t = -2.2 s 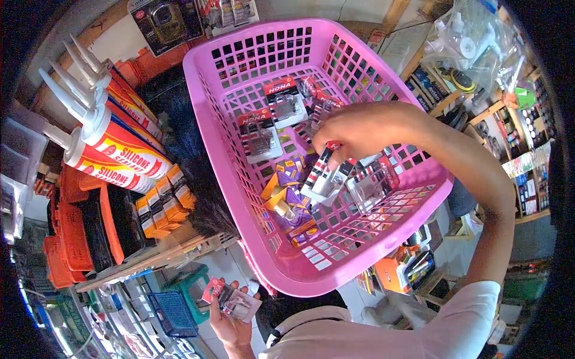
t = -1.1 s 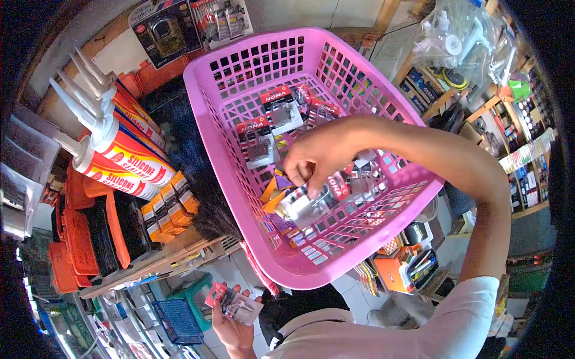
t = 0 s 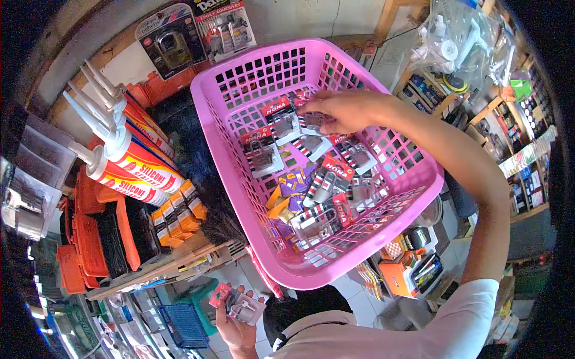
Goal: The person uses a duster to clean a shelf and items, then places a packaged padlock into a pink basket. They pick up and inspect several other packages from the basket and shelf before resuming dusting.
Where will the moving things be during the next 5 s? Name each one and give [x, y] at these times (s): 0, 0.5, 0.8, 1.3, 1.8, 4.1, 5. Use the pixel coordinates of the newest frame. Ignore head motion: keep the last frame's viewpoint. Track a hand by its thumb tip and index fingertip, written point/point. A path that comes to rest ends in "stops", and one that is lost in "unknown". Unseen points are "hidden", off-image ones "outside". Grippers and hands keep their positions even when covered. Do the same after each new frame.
black feather duster with pink handle: [213, 197] [213, 197] [213, 197] [213, 197] [213, 197] outside outside
HONA padlock pack: [237, 304] [234, 307] [235, 307] [232, 311] [246, 307] hidden [163, 336]
HONA padlock pack: [313, 120] [311, 140] [308, 141] [307, 140] [307, 140] hidden hidden
HONA padlock pack: [282, 121] [282, 121] [268, 118] [266, 120] [266, 120] hidden hidden
left hand: [217, 302]/[226, 287] [213, 306]/[220, 290] [214, 305]/[222, 290] [212, 312]/[219, 297] [216, 304]/[236, 287] [140, 355]/[140, 345] [155, 336]/[154, 325]
right hand: [331, 132]/[311, 114] [329, 133]/[314, 127] [318, 137]/[293, 124] [327, 115]/[329, 111] [334, 312]/[310, 286] outside outside

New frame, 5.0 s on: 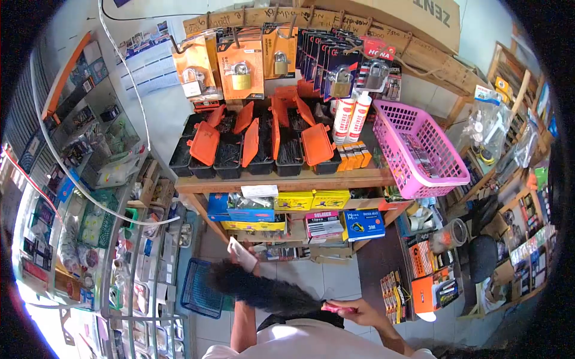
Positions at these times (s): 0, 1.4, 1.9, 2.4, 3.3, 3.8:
black feather duster with pink handle: [270, 293] [379, 182] [376, 158] stops
HONA padlock pack: [242, 254] [248, 253] [268, 253] [329, 224] [410, 99] [378, 75]
left hand: [233, 251]/[240, 240] [229, 248]/[243, 238] [262, 250]/[265, 238] [332, 232]/[320, 200] [386, 98]/[380, 69] [392, 135]/[390, 108]
right hand: [339, 312]/[331, 300] [395, 263]/[397, 248] [389, 199]/[388, 189] [354, 258]/[362, 230] [421, 112]/[411, 112] [402, 98]/[396, 94]

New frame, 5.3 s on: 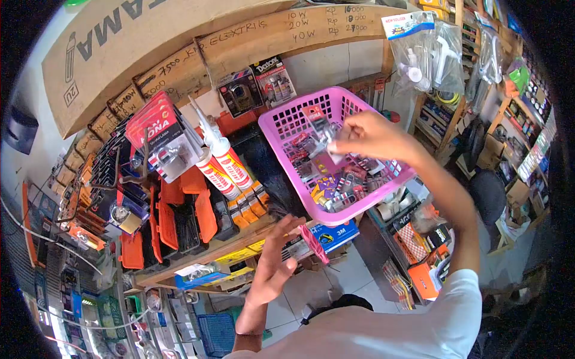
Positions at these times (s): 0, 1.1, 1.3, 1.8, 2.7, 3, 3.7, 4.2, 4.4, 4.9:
black feather duster with pink handle: [283, 190] [281, 194] [287, 215] [250, 294] [240, 302] [242, 286] [243, 287] [242, 302] [245, 288] [248, 311]
HONA padlock pack: [323, 133] [269, 287] [254, 285] [234, 284] [201, 282] [198, 302] [204, 299] [203, 294] [203, 292] [196, 290]
left hand: [301, 264]/[290, 219] [249, 278]/[279, 273] [228, 282]/[255, 269] [202, 286]/[218, 267] [185, 291]/[198, 271] [181, 296]/[190, 277] [187, 296]/[199, 279] [204, 289]/[203, 277] [185, 298]/[192, 277] [178, 303]/[188, 278]
right hand: [334, 154]/[350, 154] [312, 241]/[304, 243] [308, 284]/[302, 276] [320, 321]/[313, 307] [312, 320]/[301, 309] [313, 321]/[303, 310] [313, 320]/[304, 308] [317, 320]/[309, 307] [314, 322]/[307, 310] [323, 320]/[315, 309]

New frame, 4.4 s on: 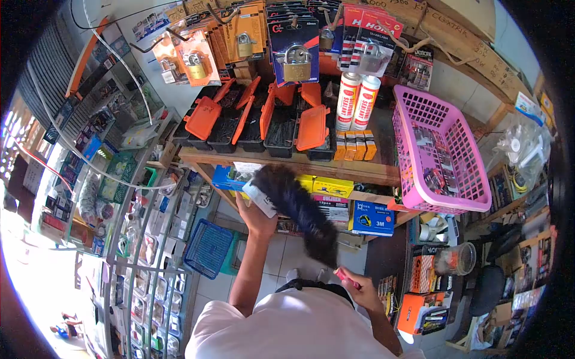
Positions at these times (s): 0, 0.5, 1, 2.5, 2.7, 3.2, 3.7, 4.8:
black feather duster with pink handle: [303, 214] [287, 238] [297, 224] [393, 156] [386, 149] stops
HONA padlock pack: [260, 195] [256, 188] [248, 187] [277, 197] [287, 201] [315, 207] [409, 110] [374, 55]
left hand: [237, 191]/[258, 174] [229, 191]/[255, 173] [235, 188]/[257, 173] [259, 188]/[278, 178] [273, 192]/[288, 186] [308, 192]/[312, 190] [395, 111]/[390, 88] [314, 219]/[323, 204]
right hand: [344, 281]/[343, 266] [347, 284]/[346, 270] [350, 282]/[349, 268] [377, 252]/[382, 233] [385, 220]/[389, 204] [381, 229]/[402, 204] [424, 149]/[421, 123] [426, 125]/[436, 131]

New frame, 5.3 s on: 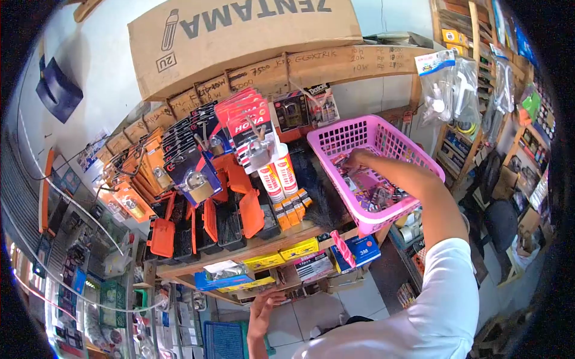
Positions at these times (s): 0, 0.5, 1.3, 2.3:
black feather duster with pink handle: [320, 199] [320, 199] [320, 199] [296, 285]
HONA padlock pack: [345, 164] [362, 137] [309, 286] [255, 293]
left hand: [271, 299]/[276, 289] [279, 289]/[285, 282] [296, 284]/[313, 275] [233, 290]/[249, 274]
right hand: [340, 168]/[355, 168] [359, 147]/[362, 144] [352, 257]/[364, 249] [349, 317]/[345, 313]

